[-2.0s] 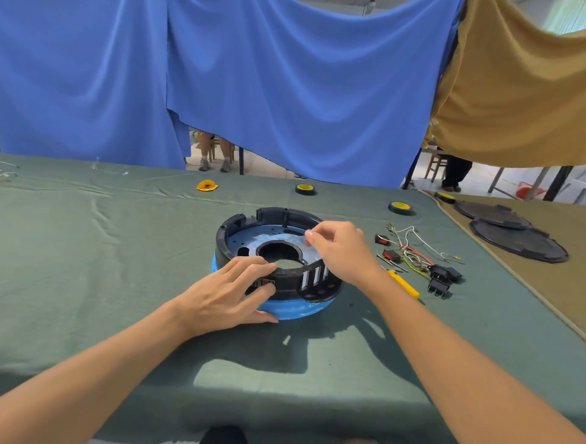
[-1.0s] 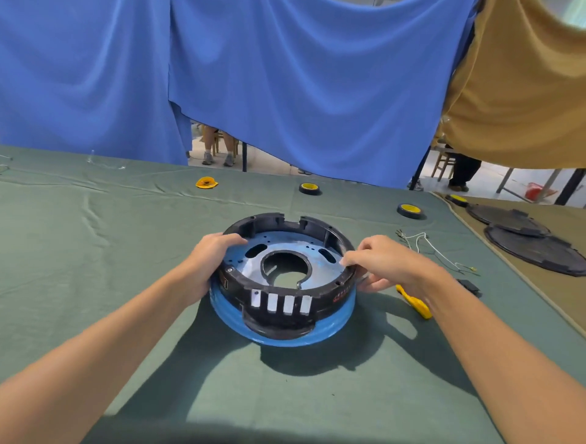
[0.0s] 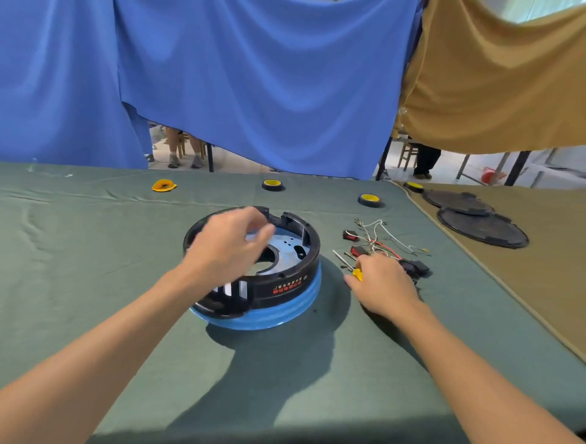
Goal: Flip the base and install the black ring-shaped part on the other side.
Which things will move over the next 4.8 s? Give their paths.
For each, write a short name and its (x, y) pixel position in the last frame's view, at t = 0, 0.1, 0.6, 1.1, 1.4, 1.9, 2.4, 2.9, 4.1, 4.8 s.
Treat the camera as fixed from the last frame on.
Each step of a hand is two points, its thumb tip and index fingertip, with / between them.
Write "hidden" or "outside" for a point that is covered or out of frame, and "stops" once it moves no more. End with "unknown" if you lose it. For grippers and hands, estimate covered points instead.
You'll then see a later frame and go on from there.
yellow-handled screwdriver: (356, 273) (358, 272) (371, 295) (377, 303) stops
small metal nut: hidden hidden hidden hidden (347, 239) (283, 260) (282, 263) (288, 264) (287, 263) hidden
left hand: (270, 224)/(265, 224) (314, 252)/(302, 242) (319, 255)/(302, 255) (320, 248)/(308, 243) (291, 266)/(286, 257) (279, 286)/(274, 272) (282, 284)/(278, 267) (282, 282)/(277, 264) (291, 272)/(286, 250) (284, 308)/(276, 266)
right hand: (348, 272)/(359, 271) (356, 269)/(360, 267) (356, 290)/(363, 294) (354, 262)/(353, 263) (352, 241)/(345, 240) (287, 260)/(281, 258) (286, 264)/(277, 259) (307, 259)/(284, 258) (333, 257)/(322, 243) (324, 249)/(321, 255)

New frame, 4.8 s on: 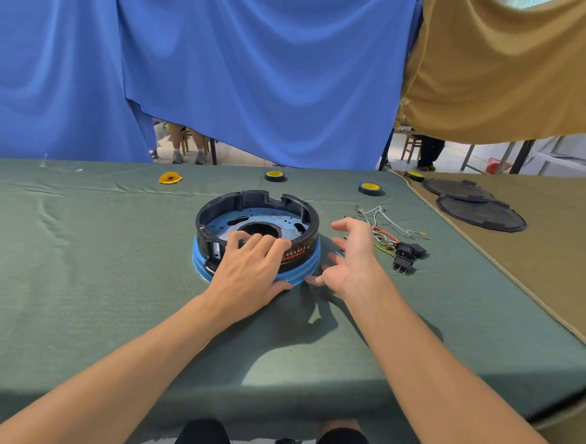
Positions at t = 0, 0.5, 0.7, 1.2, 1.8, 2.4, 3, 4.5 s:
round blue base with black ring: (257, 241) (260, 240) (258, 236) (250, 228) (246, 232) (244, 231) (248, 231) (252, 227)
left hand: (287, 286)/(279, 247) (278, 280)/(275, 252) (276, 270)/(272, 243) (269, 254)/(263, 227) (264, 263)/(258, 233) (265, 271)/(259, 229) (217, 214)/(200, 194) (286, 248)/(277, 209)
right hand: (323, 230)/(320, 236) (309, 239)/(309, 242) (306, 228)/(313, 239) (314, 242)/(310, 234) (305, 240)/(309, 231) (304, 230)/(301, 234) (258, 271)/(235, 219) (293, 233)/(288, 235)

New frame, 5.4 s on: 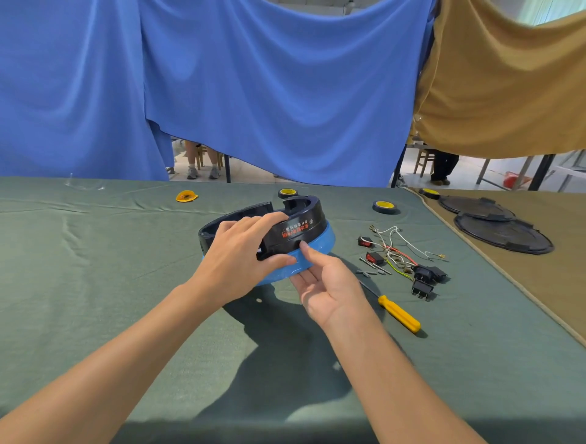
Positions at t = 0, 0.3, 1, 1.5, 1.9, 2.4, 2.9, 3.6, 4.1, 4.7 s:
round blue base with black ring: (268, 240) (289, 217) (274, 214) (248, 236) (248, 247) (267, 247) (269, 246) (267, 240) (256, 244) (279, 273)
long silver screw: hidden hidden hidden hidden hidden hidden hidden (324, 210) (283, 245) (238, 248)
left hand: (294, 257)/(282, 215) (291, 222)/(275, 194) (252, 212)/(262, 236) (239, 238)/(248, 268) (246, 259)/(257, 278) (255, 260)/(263, 289) (247, 258)/(254, 291) (241, 247)/(239, 282) (230, 254)/(227, 271) (220, 255)/(230, 291)
right hand: (294, 248)/(296, 242) (296, 218)/(301, 211) (273, 216)/(273, 210) (236, 250)/(231, 224) (259, 251)/(251, 228) (374, 252)/(364, 252) (364, 263)/(350, 272) (324, 196)/(325, 203) (280, 228)/(287, 240) (242, 234)/(246, 240)

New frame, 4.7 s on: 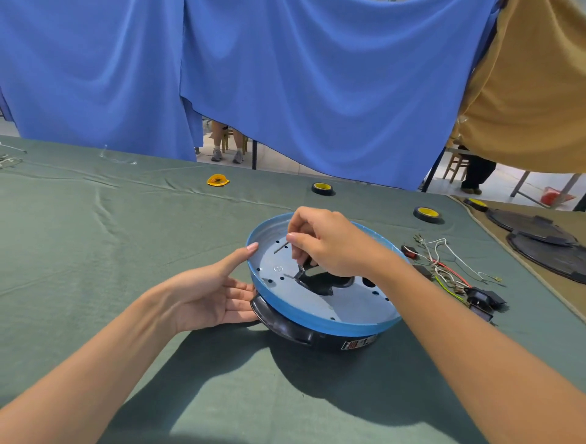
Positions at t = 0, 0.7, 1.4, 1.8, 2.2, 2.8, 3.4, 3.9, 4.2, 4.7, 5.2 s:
round blue base with black ring: (324, 281) (325, 282) (323, 281) (322, 282) (318, 279) (321, 280) (325, 283) (321, 284) (321, 286) (332, 285) (337, 285)
long silver screw: (282, 247) (262, 261) hidden hidden hidden hidden hidden hidden hidden hidden hidden
left hand: (263, 254)/(264, 292) (254, 250)/(263, 295) (252, 244)/(262, 293) (258, 268)/(263, 293) (263, 268)/(260, 291) (262, 255)/(267, 291) (270, 244)/(273, 290) (264, 250)/(266, 293) (265, 243)/(268, 296) (269, 252)/(266, 301) (269, 252)/(264, 300)
right hand: (287, 232)/(292, 240) (260, 246)/(261, 252) (242, 249)/(260, 271) (249, 259)/(259, 268) (254, 259)/(258, 267) (260, 253)/(261, 257) (259, 267)/(278, 274) (239, 256)/(252, 270) (250, 272)/(254, 266) (264, 270)/(264, 275) (270, 268)/(263, 273)

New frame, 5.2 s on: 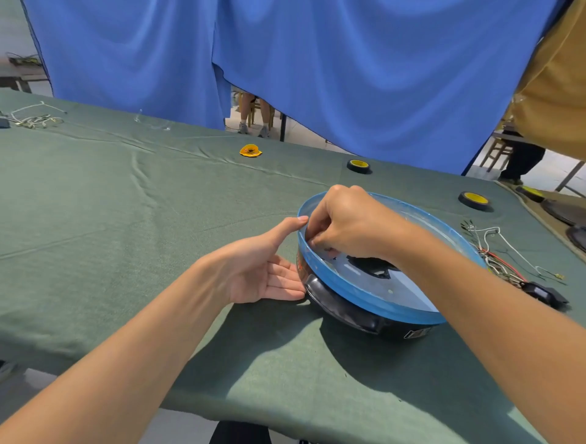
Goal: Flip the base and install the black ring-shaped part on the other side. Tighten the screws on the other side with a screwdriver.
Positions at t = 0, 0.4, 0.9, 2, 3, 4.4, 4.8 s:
round blue base with black ring: (385, 265) (388, 264) (388, 264) (389, 269) (377, 264) (388, 299) (392, 300)
yellow-handled screwdriver: hidden hidden hidden hidden (547, 367) (411, 189) (375, 196)
left hand: (314, 225)/(302, 275) (316, 224)/(303, 275) (317, 225)/(304, 276) (306, 230)/(299, 266) (307, 252)/(310, 239) (325, 239)/(325, 244) (335, 205)/(338, 236)
right hand: (313, 242)/(306, 246) (319, 242)/(307, 249) (315, 241)/(314, 249) (314, 247)/(313, 249) (470, 305)/(479, 309) (382, 167)/(395, 157) (346, 176)/(354, 160)

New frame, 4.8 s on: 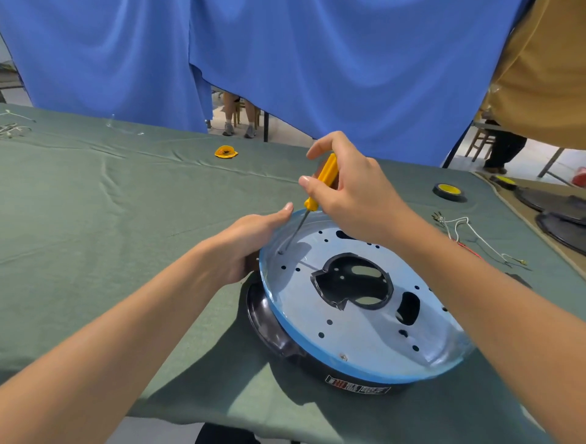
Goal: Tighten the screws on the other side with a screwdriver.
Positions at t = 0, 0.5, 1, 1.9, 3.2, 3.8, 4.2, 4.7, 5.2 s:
yellow-handled screwdriver: (315, 197) (297, 199) (288, 198) (289, 205) (291, 200) stops
left hand: (298, 205)/(305, 236) (297, 212)/(301, 232) (293, 212)/(304, 234) (271, 220)/(294, 252) (272, 220)/(290, 256) (273, 218)/(289, 253) (272, 219)/(286, 257) stops
right hand: (301, 176)/(308, 159) (283, 192)/(279, 176) (269, 175)/(287, 180) (273, 189)/(284, 184) (265, 168)/(302, 179) (271, 171)/(301, 181) (286, 174)/(286, 187) (267, 180)/(302, 178) (276, 192)/(285, 182)

